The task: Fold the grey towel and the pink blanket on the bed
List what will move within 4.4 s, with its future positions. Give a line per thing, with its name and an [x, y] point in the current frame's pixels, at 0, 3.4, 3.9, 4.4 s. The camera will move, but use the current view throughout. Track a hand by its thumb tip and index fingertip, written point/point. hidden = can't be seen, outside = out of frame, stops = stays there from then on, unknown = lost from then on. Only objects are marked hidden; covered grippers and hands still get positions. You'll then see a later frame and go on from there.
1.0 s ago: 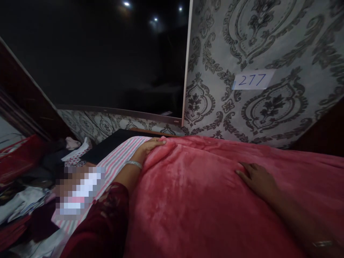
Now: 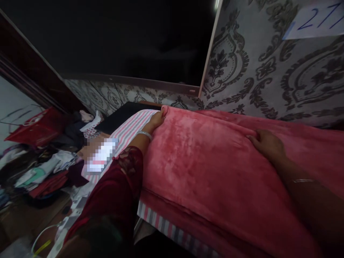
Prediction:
pink fleece blanket: [269, 176] [298, 199] [258, 175] [329, 216]
right hand: [246, 133]/[248, 137] outside/[285, 238] outside/[282, 235] outside/[276, 234]

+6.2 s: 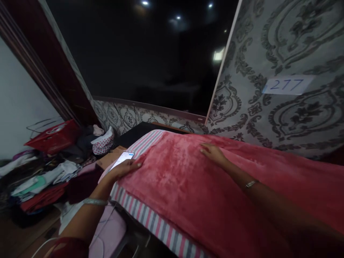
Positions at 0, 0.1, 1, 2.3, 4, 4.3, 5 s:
pink fleece blanket: [253, 193] [246, 183] [197, 177] [272, 213] [329, 216] outside outside
left hand: [143, 165]/[139, 170] [143, 165]/[141, 171] [138, 171]/[138, 168] [213, 168]/[213, 156] unknown
right hand: [200, 150]/[197, 146] [192, 142]/[189, 140] [175, 136]/[176, 137] [273, 213]/[270, 195] outside unknown

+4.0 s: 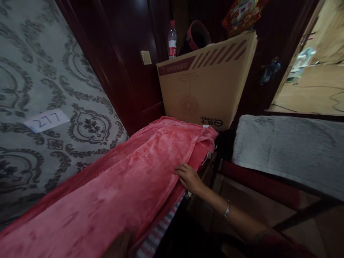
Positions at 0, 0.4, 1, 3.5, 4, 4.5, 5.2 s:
pink fleece blanket: [124, 186] [130, 178] [142, 163] [139, 167] [141, 162] [141, 163] [139, 164]
right hand: [180, 177]/[170, 174] [192, 150]/[190, 148] [182, 142]/[179, 138] [182, 126]/[183, 126] [192, 128]/[195, 127] [197, 133]/[200, 132] [205, 124]/[208, 125]

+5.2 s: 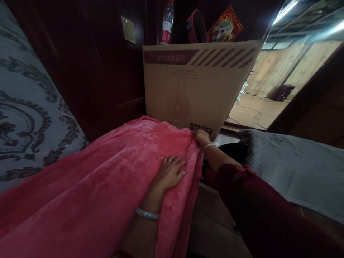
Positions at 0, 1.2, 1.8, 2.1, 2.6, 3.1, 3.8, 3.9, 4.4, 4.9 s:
pink fleece blanket: [105, 190] [106, 184] [100, 195] [92, 205] [93, 208] [73, 227] outside outside outside outside
left hand: [183, 171]/[185, 161] [199, 183]/[200, 185] [186, 173]/[181, 162] [188, 176]/[181, 163] [188, 178]/[181, 163] [189, 175]/[183, 162] [178, 224]/[178, 218] [179, 227]/[181, 222] outside outside
right hand: [195, 132]/[197, 133] [200, 135]/[200, 135] [166, 125]/[168, 126] [163, 124]/[164, 124] [163, 126]/[162, 124] [163, 136]/[161, 132] [205, 189]/[199, 182] [206, 198]/[199, 189] [187, 241]/[175, 231] [184, 249]/[173, 247]

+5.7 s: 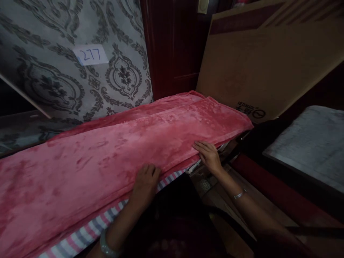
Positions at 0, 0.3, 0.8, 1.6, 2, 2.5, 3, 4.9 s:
pink fleece blanket: [134, 140] [131, 145] [138, 146] [140, 149] [143, 151] [144, 152] [144, 146] [138, 151]
left hand: [152, 173]/[160, 171] [155, 175]/[160, 173] [145, 193]/[144, 180] [123, 197]/[127, 190] [79, 222]/[90, 206] [75, 233]/[83, 222] [95, 158]/[88, 148] [83, 135]/[87, 131]
right hand: [198, 149]/[191, 144] [200, 152]/[194, 148] [195, 163]/[193, 152] [155, 180]/[142, 173] [154, 182]/[144, 182] [153, 188]/[146, 184] [123, 157]/[118, 147] [120, 160]/[116, 148]

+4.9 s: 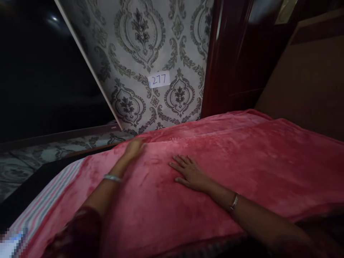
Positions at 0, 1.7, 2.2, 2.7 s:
pink fleece blanket: [191, 172] [194, 167] [191, 166] [191, 158]
left hand: [142, 144]/[144, 141] [172, 139]/[170, 141] unknown
right hand: [174, 180]/[169, 164] [206, 134]/[205, 135] [206, 132]/[206, 132] [217, 145]/[216, 137]

